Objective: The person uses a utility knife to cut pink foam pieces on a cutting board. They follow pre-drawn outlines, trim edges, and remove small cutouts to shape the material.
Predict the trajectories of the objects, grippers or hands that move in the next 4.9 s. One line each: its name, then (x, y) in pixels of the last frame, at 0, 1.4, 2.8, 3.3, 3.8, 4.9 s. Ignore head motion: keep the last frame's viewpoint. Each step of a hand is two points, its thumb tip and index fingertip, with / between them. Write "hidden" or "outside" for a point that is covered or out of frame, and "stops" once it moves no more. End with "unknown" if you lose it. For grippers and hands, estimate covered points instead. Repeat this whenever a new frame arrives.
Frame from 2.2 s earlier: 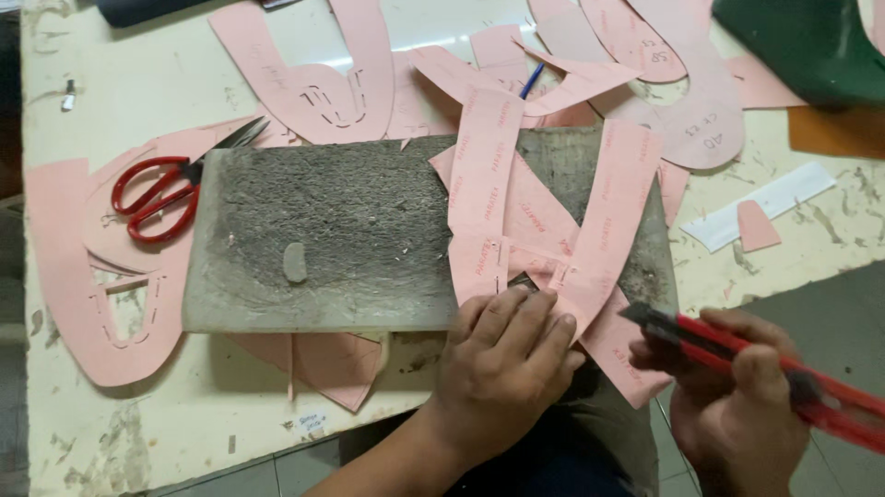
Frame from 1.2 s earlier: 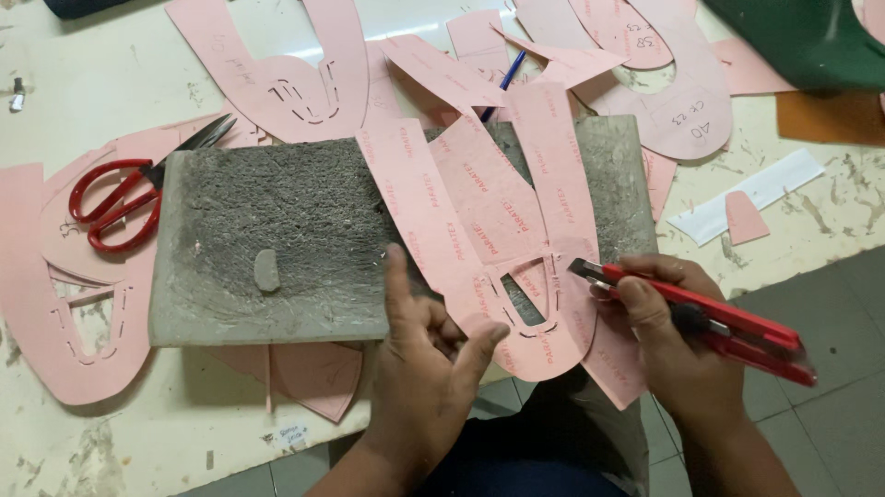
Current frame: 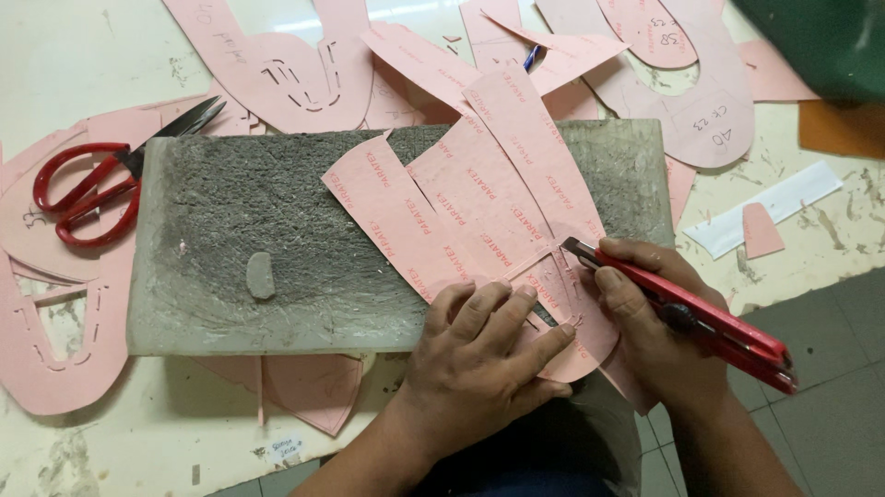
red utility knife: (683, 312) (670, 330) (668, 325) (682, 320) (687, 327) (772, 350)
left hand: (570, 387)/(563, 331) (570, 384)/(560, 326) (569, 374)/(555, 311) (565, 370)/(556, 310) (567, 370)/(555, 310) (515, 365)/(544, 332)
right hand: (611, 278)/(610, 248) (601, 289)/(602, 262) (596, 280)/(599, 254) (606, 279)/(606, 254) (611, 284)/(612, 255) (803, 352)/(755, 327)

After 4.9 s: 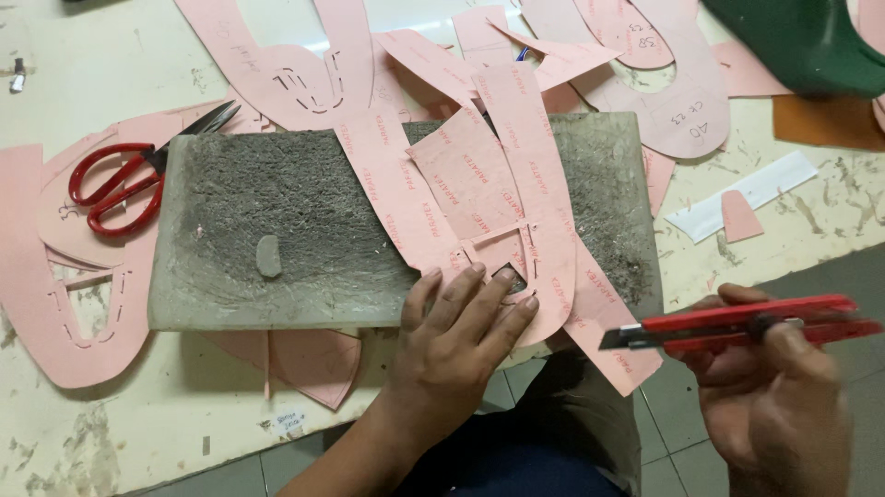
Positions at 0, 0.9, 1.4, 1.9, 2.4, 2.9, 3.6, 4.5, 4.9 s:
red utility knife: (747, 323) (664, 306) (736, 289) (656, 287) (633, 283) (630, 282) (559, 273) (606, 327) (657, 358)
pink U-shaped pattern piece: (484, 228) (531, 255) (555, 284) (561, 211) (557, 208) (563, 211) (561, 217) (558, 216) (593, 189)
left hand: (501, 336)/(527, 304) (555, 365)/(581, 339) (618, 420)/(621, 399) (569, 321)/(602, 282) (569, 312)/(600, 278) (569, 315)/(601, 283) (521, 330)/(534, 300) (503, 340)/(498, 345) (503, 269)/(516, 243)
right hand: (773, 322)/(731, 303) (689, 359)/(676, 301) (740, 330)/(723, 293) (667, 324)/(671, 282) (653, 318)/(651, 280) (652, 316)/(651, 277) (582, 311)/(578, 271) (591, 369)/(578, 333) (628, 382)/(619, 334)

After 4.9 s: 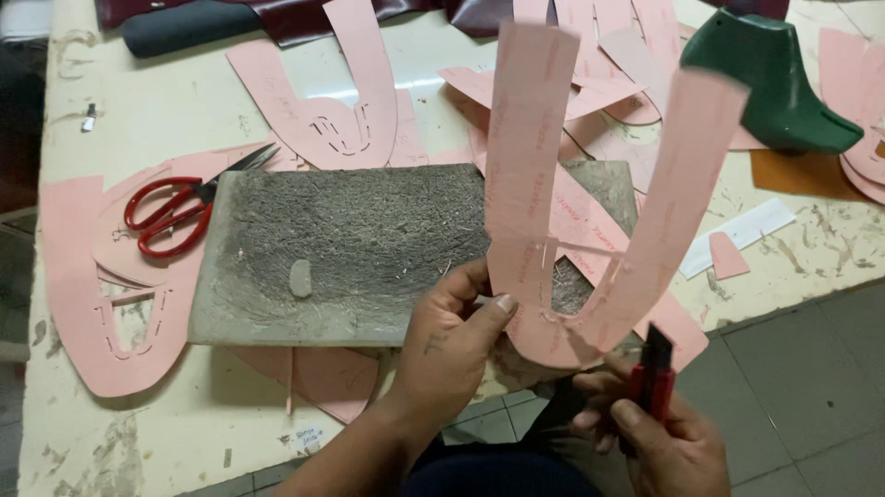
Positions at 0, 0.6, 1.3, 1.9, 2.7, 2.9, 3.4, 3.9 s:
red utility knife: (653, 387) (610, 378) (597, 385) (587, 387) (604, 377) (621, 391) (841, 343) outside
pink U-shaped pattern piece: (588, 228) (559, 146) (560, 176) (551, 179) (554, 187) (550, 243) (736, 217) outside
left hand: (509, 296)/(521, 273) (477, 247)/(491, 230) (480, 264)/(493, 253) (475, 268)/(488, 257) (476, 283)/(491, 271) (494, 321)/(507, 310) (441, 300)/(434, 289) (445, 302)/(438, 288)
right hand: (625, 409)/(617, 364) (601, 402)/(589, 375) (573, 403)/(571, 387) (568, 405)/(562, 387) (574, 395)/(566, 369) (588, 403)/(581, 365) (781, 338)/(774, 303) outside

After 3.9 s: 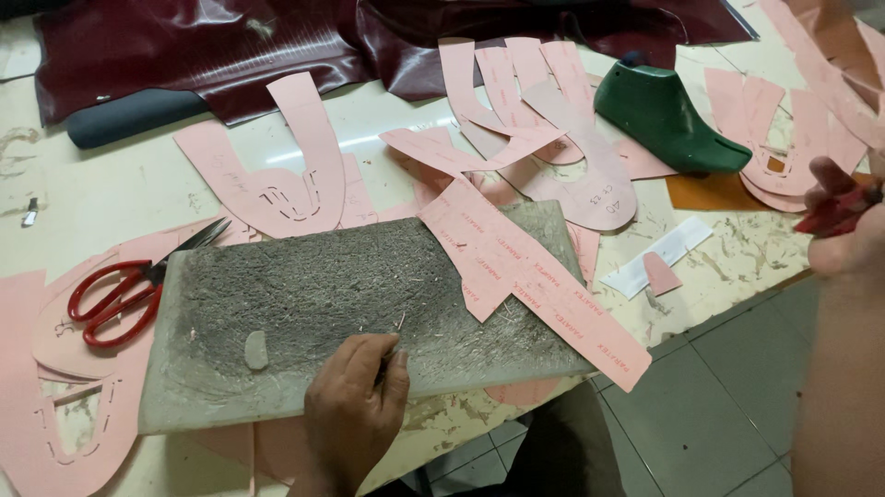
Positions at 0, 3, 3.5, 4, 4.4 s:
red utility knife: (838, 210) hidden (618, 231) (625, 240) (623, 238)
pink U-shaped pattern piece: (66, 393) outside (216, 212) (459, 188) (404, 115)
left hand: (399, 353)/(392, 341) outside (164, 306)/(148, 276) (404, 254)/(404, 237) (337, 181)/(333, 164)

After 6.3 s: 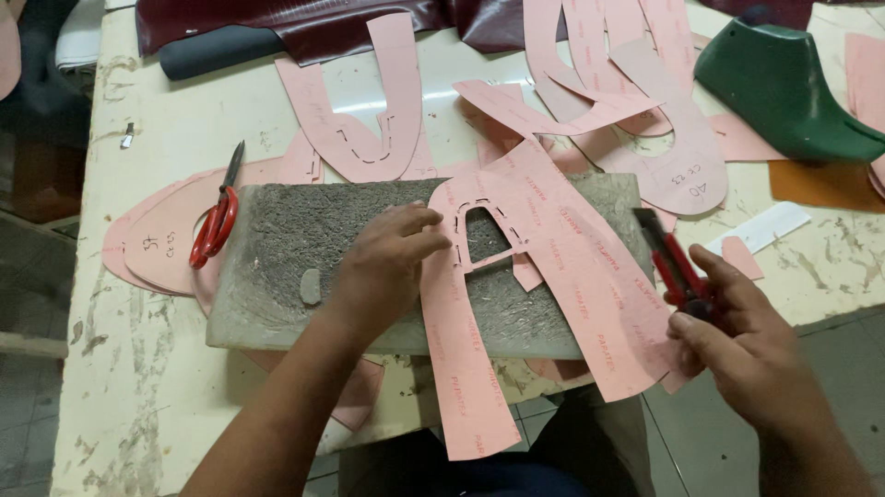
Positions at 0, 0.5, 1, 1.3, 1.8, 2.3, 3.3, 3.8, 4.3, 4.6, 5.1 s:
red utility knife: (680, 276) (555, 324) (532, 374) (524, 375) (526, 373) (525, 378) (555, 346) (723, 302) (741, 355) (663, 346) (647, 352)
pink U-shaped pattern piece: (519, 290) (515, 284) (515, 284) (515, 284) (515, 284) (515, 284) (515, 284) (512, 280) (554, 292) (562, 287) (581, 282)
left hand: (427, 246)/(449, 243) (548, 330)/(558, 290) (520, 353)/(540, 325) (514, 346)/(536, 325) (519, 356)/(537, 331) (517, 359)/(535, 347) (557, 373)/(555, 328) (593, 386)/(614, 344) (529, 428)/(543, 386) (556, 439)/(588, 360) (534, 420)/(584, 356)
right hand: (684, 318)/(694, 265) (597, 382)/(591, 344) (560, 419)/(545, 390) (551, 417)/(534, 385) (547, 407)/(543, 371) (551, 407)/(535, 385) (589, 381)/(589, 357) (728, 332)/(735, 315) (727, 369)/(732, 342) (658, 383)/(666, 332) (664, 386)/(660, 350)

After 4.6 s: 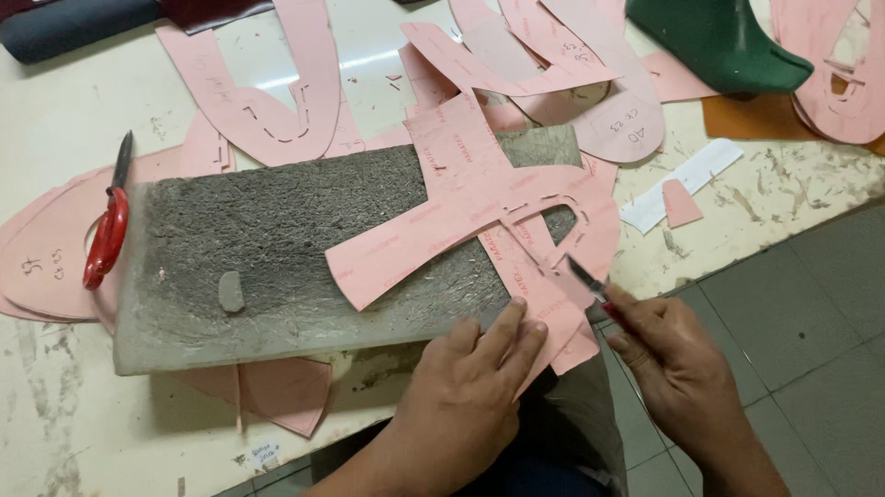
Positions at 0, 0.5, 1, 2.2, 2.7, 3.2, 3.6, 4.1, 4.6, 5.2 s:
red utility knife: (611, 301) (597, 308) (597, 310) (583, 308) (580, 303) (581, 296) (582, 297) (589, 303) (588, 296) (595, 296)
pink U-shaped pattern piece: (505, 255) (524, 248) (523, 249) (507, 271) (501, 271) (501, 270) (500, 271) (493, 283) stops
left hand: (515, 410)/(538, 327) (491, 395)/(535, 323) (495, 397)/(535, 323) (537, 431)/(545, 342) (544, 422)/(548, 335) (543, 426)/(546, 335) (543, 430)/(545, 339) (513, 443)/(533, 353) stops
right hand: (609, 338)/(613, 286) (616, 340)/(609, 305) (615, 343)/(607, 307) (599, 348)/(595, 310) (588, 345)/(584, 305) (590, 334)/(590, 298) (592, 330)/(593, 295) (600, 338)/(602, 306) (600, 337)/(601, 301) (606, 327)/(608, 295)

